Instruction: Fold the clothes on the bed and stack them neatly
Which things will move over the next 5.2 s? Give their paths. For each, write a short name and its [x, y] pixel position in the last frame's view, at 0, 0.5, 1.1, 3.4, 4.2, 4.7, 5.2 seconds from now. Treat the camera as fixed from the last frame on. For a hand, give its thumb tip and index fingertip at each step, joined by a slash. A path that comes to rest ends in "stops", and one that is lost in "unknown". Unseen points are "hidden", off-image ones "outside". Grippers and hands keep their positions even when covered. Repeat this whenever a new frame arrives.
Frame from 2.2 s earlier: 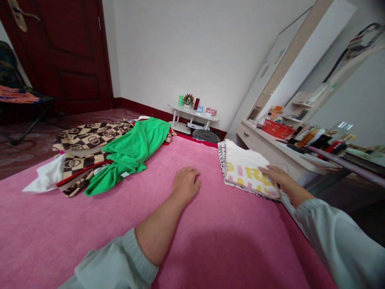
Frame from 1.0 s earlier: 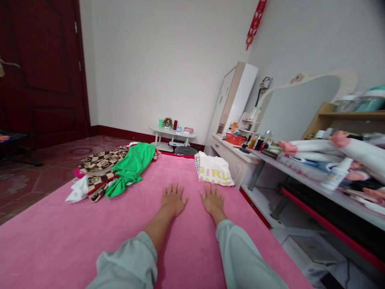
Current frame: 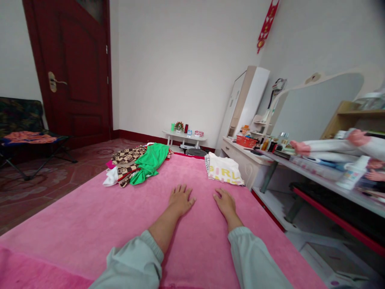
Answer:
green short-sleeved shirt: [150, 161] [150, 161] [152, 161] [186, 193] [179, 213] [178, 217] [186, 204]
left hand: [195, 198]/[192, 189] [183, 193]/[184, 185] [144, 161]/[138, 159] [160, 165]/[164, 173] [164, 184]/[164, 187] [162, 188]/[162, 181] unknown
right hand: [216, 194]/[216, 190] [217, 193]/[217, 190] [217, 194]/[217, 191] [232, 184]/[226, 183] [200, 198]/[200, 203] [196, 192]/[199, 188] [214, 179]/[223, 172]

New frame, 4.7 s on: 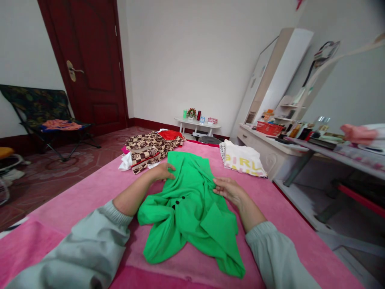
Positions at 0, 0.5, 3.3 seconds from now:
green short-sleeved shirt: [191, 206] [200, 192] [203, 167]
right hand: [212, 182]/[214, 177] [233, 169]/[243, 161] [264, 152]/[265, 146]

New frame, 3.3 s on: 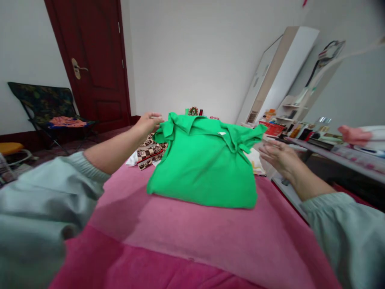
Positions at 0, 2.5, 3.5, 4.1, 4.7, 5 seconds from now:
green short-sleeved shirt: [205, 165] [200, 197] [203, 183] stops
left hand: [166, 123]/[162, 123] [185, 180]/[183, 177] unknown

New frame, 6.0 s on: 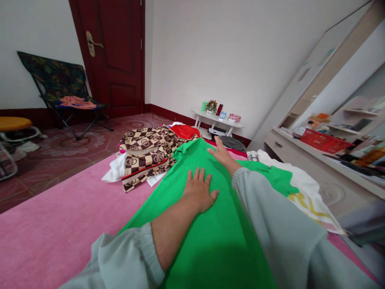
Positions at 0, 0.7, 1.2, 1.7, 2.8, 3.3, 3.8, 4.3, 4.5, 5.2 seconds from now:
right hand: [209, 151]/[209, 142] [235, 163]/[239, 159] [233, 161]/[234, 155] [209, 157]/[211, 153] [224, 174]/[232, 167] [230, 185]/[236, 177] unknown

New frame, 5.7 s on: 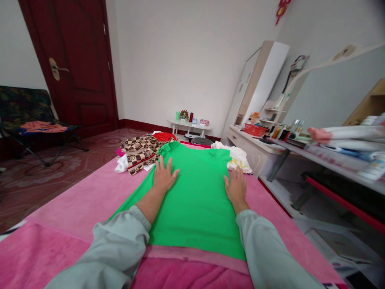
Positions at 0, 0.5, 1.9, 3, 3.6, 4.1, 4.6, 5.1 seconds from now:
green short-sleeved shirt: [196, 193] [196, 193] [196, 193] [196, 193] [196, 193] [196, 193] [196, 193] [182, 193]
left hand: [179, 170]/[171, 159] [179, 173]/[172, 166] [184, 174]/[181, 165] [194, 163]/[190, 158] [194, 162]/[190, 158] [189, 161]/[189, 159] [175, 158]/[174, 155] [161, 145]/[158, 143]
right hand: [225, 178]/[231, 169] [212, 182]/[219, 174] [212, 181]/[217, 175] [196, 159]/[198, 153] [192, 155]/[195, 151] [189, 171]/[190, 164] stops

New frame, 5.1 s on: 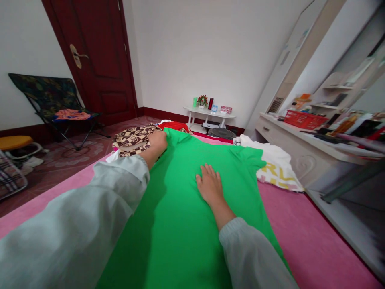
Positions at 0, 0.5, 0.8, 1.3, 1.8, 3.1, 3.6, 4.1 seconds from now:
green short-sleeved shirt: [189, 201] [193, 200] [190, 209] [197, 216] [205, 218] [217, 200] [217, 200] [220, 200]
left hand: [166, 138]/[164, 136] [182, 125]/[182, 122] [211, 154]/[210, 142] [114, 262]/[114, 244] [138, 285]/[112, 276] [209, 174]/[204, 164] stops
right hand: [198, 175]/[202, 166] [199, 175]/[201, 166] [203, 174]/[210, 160] [200, 173]/[200, 167] [209, 163]/[213, 151] [222, 157]/[224, 154] [208, 147]/[213, 147] [224, 151]/[229, 148]

